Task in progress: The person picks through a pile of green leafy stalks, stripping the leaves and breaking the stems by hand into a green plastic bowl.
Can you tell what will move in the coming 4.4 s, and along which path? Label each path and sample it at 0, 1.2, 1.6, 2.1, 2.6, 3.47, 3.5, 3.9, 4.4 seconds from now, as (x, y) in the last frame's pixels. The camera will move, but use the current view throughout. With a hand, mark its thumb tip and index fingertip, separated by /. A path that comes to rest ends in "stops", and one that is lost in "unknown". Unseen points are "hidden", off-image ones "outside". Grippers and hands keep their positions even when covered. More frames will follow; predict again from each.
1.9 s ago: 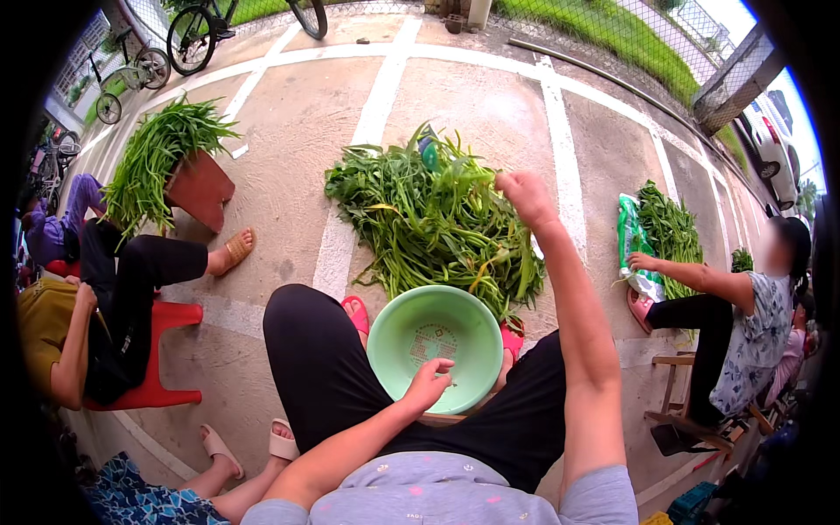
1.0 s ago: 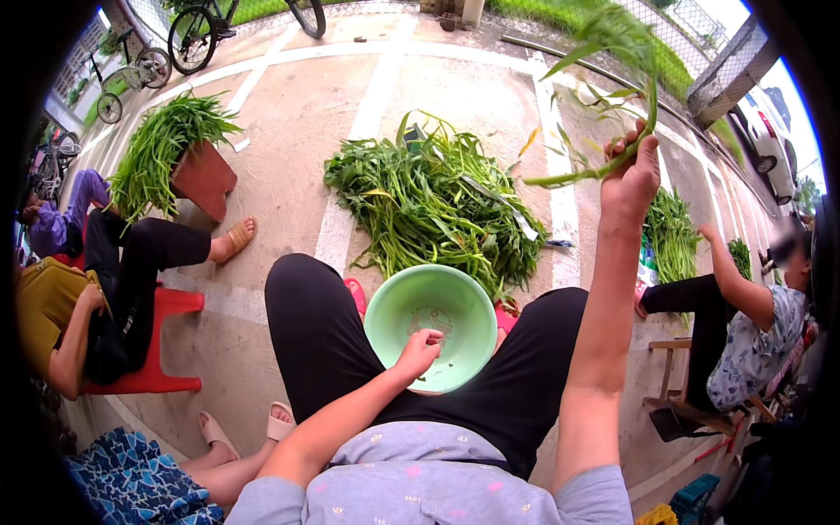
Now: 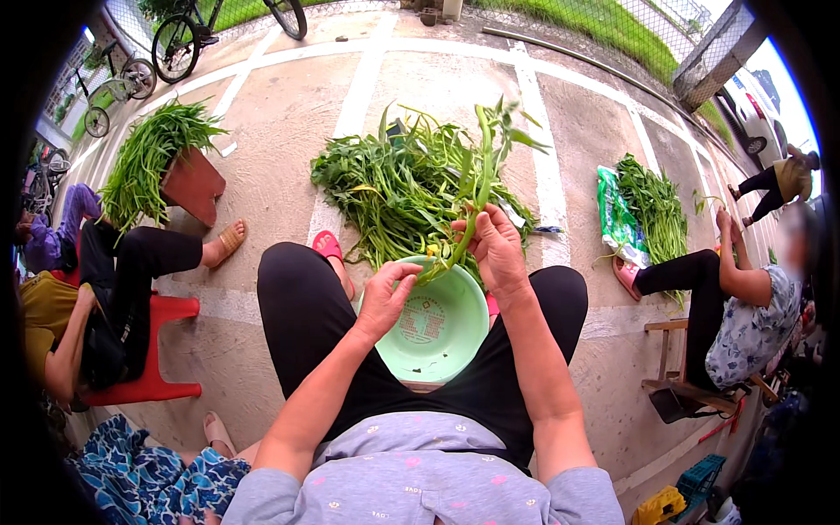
long green leafy stalk: (484, 184) (363, 183) (354, 188) (342, 188) (322, 185) (314, 189) (316, 187) (320, 191) (337, 210)
left hand: (413, 279)/(417, 269) (352, 219)/(375, 222) (347, 224)/(366, 226) (330, 217)/(340, 222) (305, 218)/(315, 219) (305, 216)/(327, 214) (307, 217)/(328, 214) (308, 217)/(324, 220) (343, 227)/(357, 231)
right hand: (482, 212)/(473, 206) (424, 256)/(420, 251) (428, 253)/(423, 247) (424, 260)/(418, 248) (429, 258)/(427, 257) (469, 222)/(463, 227) (470, 221)/(464, 225) (437, 240)/(426, 250) (428, 261)/(429, 262)

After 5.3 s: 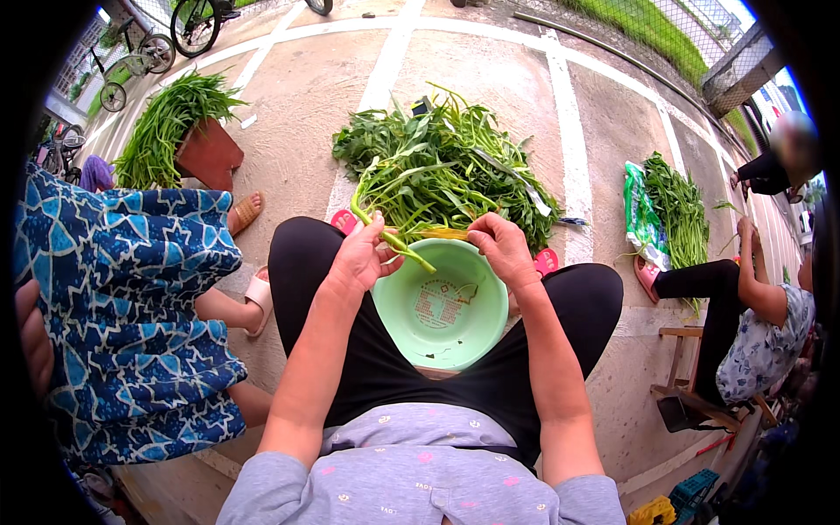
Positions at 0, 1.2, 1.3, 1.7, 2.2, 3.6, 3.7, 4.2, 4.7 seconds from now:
long green leafy stalk: (356, 199) (359, 200) (359, 200) (359, 201) (359, 200) (376, 192) (376, 190) (369, 191) (369, 192)
left hand: (379, 216)/(384, 218) (374, 214)/(382, 211) (376, 214)/(385, 212) (374, 212)/(383, 211) (375, 212)/(385, 210) (395, 220)/(404, 210) (393, 219)/(404, 208) (389, 215)/(396, 207) (389, 215)/(395, 208)
right hand: (471, 234)/(474, 231) (460, 227)/(459, 230) (459, 232)/(458, 230) (456, 236)/(455, 234) (480, 210)/(476, 214) (473, 212)/(470, 217) (488, 205)/(486, 210) (461, 217)/(457, 220) (452, 232)/(450, 233)

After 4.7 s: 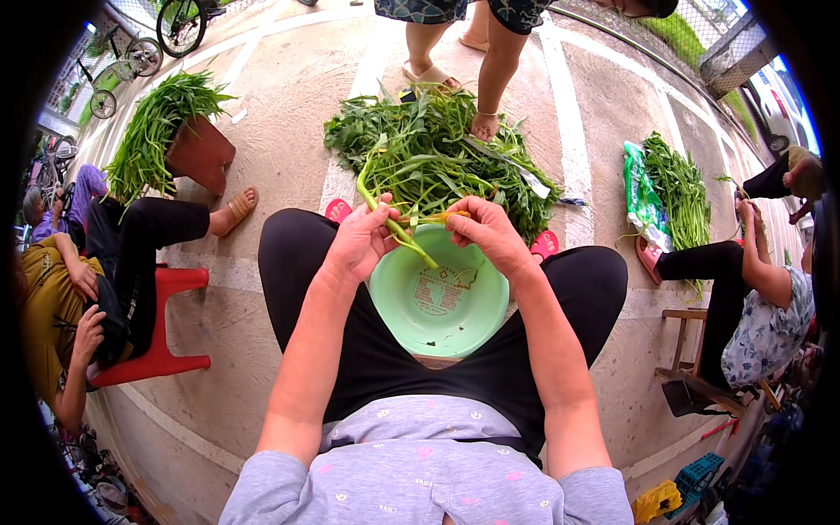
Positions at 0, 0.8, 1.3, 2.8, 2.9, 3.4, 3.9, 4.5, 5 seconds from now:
long green leafy stalk: (361, 181) (363, 183) (381, 175) (370, 180) stops
left hand: (383, 204)/(389, 196) (386, 205)/(393, 197) (401, 208)/(406, 192) (389, 206)/(395, 194) stops
right hand: (449, 218)/(447, 219) (451, 216)/(448, 217) (453, 213)/(449, 214) (446, 225)/(446, 227) (447, 222)/(449, 226) (477, 195)/(469, 195) (475, 195)/(468, 197) (445, 228)/(443, 229) (458, 212)/(450, 211)

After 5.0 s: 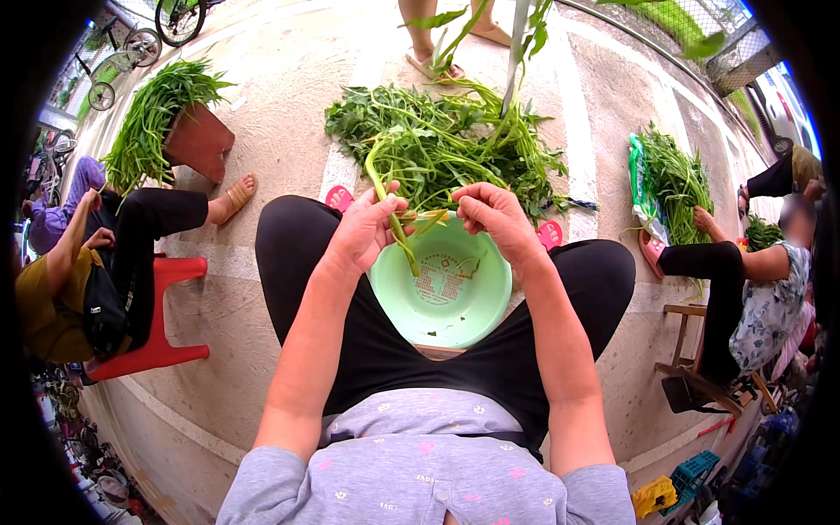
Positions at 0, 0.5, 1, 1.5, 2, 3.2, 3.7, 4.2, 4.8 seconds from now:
long green leafy stalk: (371, 171) (372, 170) (387, 166) (366, 169) (374, 170) (390, 190) (393, 171) (399, 176) (382, 171)
left hand: (391, 195)/(396, 185) (392, 197)/(395, 187) (400, 197)/(409, 180) (385, 184)/(389, 174) (392, 185)/(395, 176) (409, 229)/(409, 216) (407, 219)/(408, 187) (410, 221)/(415, 194) (400, 206)/(402, 183)
right hand: (463, 200)/(455, 198) (465, 199)/(456, 198) (465, 199)/(457, 197) (477, 188)/(469, 185) (468, 195)/(461, 191) (447, 215)/(445, 218) (453, 210)/(449, 210) (470, 191)/(468, 195) (487, 182)/(479, 178)

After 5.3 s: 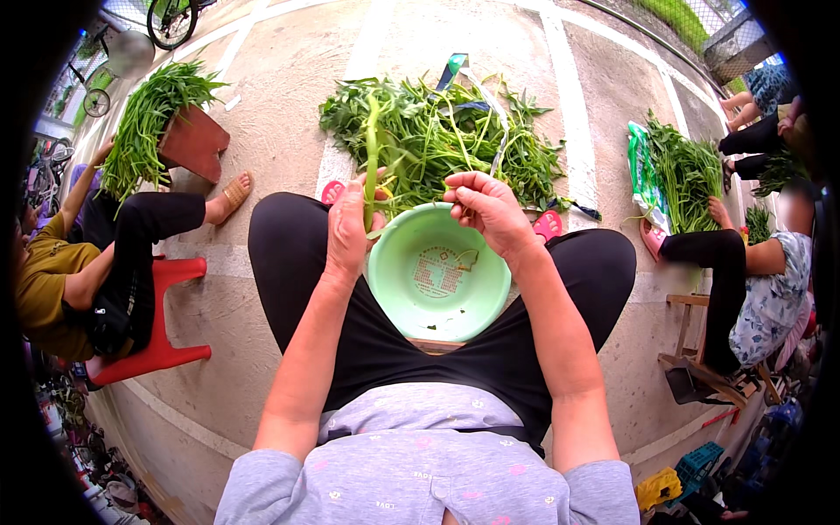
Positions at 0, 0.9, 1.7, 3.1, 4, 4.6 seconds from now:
long green leafy stalk: (371, 157) (406, 162) (402, 164) (418, 165) (419, 166) (431, 171)
left hand: (352, 182)/(379, 172) (380, 188)/(415, 188) (380, 187)/(411, 186) (395, 190)/(424, 193) (395, 190)/(427, 193) (405, 194)/(434, 200)
right hand: (459, 188)/(449, 181) (429, 212)/(430, 210) (437, 199)/(429, 203) (432, 208)/(432, 214) (452, 190)/(445, 191) (437, 200)/(434, 209)

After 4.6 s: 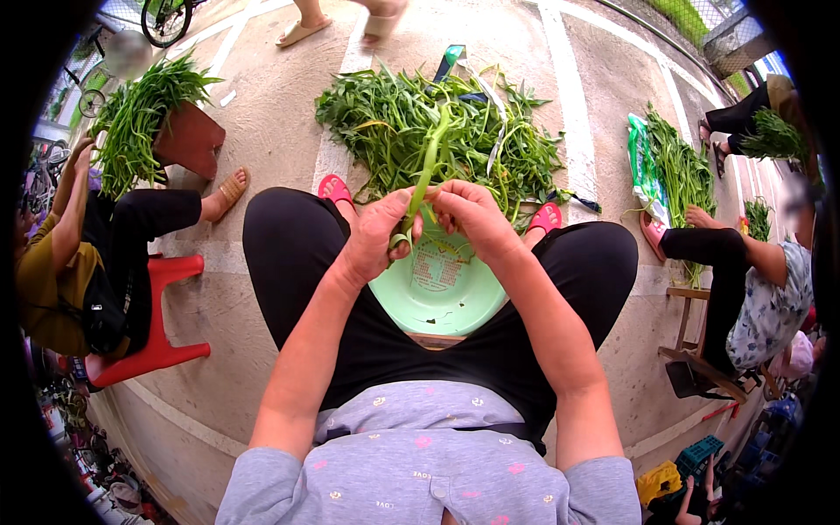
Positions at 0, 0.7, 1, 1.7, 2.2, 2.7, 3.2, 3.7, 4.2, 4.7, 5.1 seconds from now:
long green leafy stalk: (428, 164) (409, 160) (416, 158) (427, 162) (421, 162) (431, 161) (440, 164) (433, 164) (466, 168) (478, 180) (487, 190)
left hand: (401, 188)/(431, 193) (385, 185)/(420, 184) (389, 185)/(424, 188) (401, 186)/(413, 192) (395, 184)/(406, 201) (403, 187)/(412, 203) (410, 195)/(418, 209) (406, 189)/(416, 206) (444, 217)/(443, 219) (182, 199)/(155, 213) (139, 303)/(119, 317)
right hand: (434, 193)/(431, 202) (455, 197)/(454, 206) (460, 189)/(460, 171) (460, 182)/(458, 179) (434, 205)/(427, 204) (456, 186)/(451, 190) (447, 188)/(445, 183) (442, 199)/(439, 198) (467, 178)/(456, 183) unknown

